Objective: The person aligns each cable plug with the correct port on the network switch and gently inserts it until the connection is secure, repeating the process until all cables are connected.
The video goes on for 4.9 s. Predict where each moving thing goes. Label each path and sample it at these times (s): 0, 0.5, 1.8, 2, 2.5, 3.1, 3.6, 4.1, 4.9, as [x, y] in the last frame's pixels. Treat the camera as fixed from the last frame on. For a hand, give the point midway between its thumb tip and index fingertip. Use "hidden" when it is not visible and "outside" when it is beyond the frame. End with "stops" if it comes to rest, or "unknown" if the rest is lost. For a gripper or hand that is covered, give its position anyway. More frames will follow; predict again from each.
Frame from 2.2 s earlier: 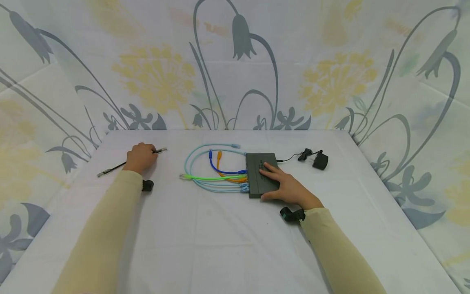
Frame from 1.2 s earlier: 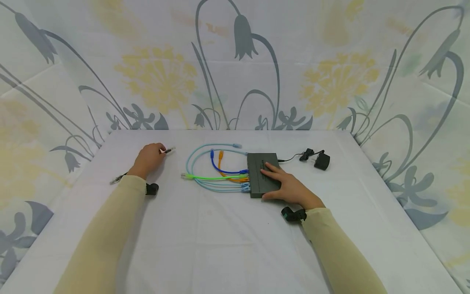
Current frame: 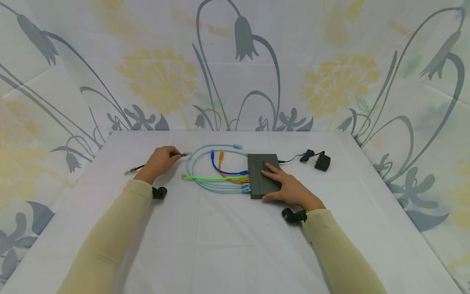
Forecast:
short black ethernet cable: [156, 162] [163, 161] [183, 161] [186, 161] [193, 161] [200, 161] [207, 163] [211, 165] [213, 166]
left hand: [184, 156] [190, 158] [208, 162] [210, 161] [217, 161] [224, 163] [231, 164] [235, 166] [238, 167]

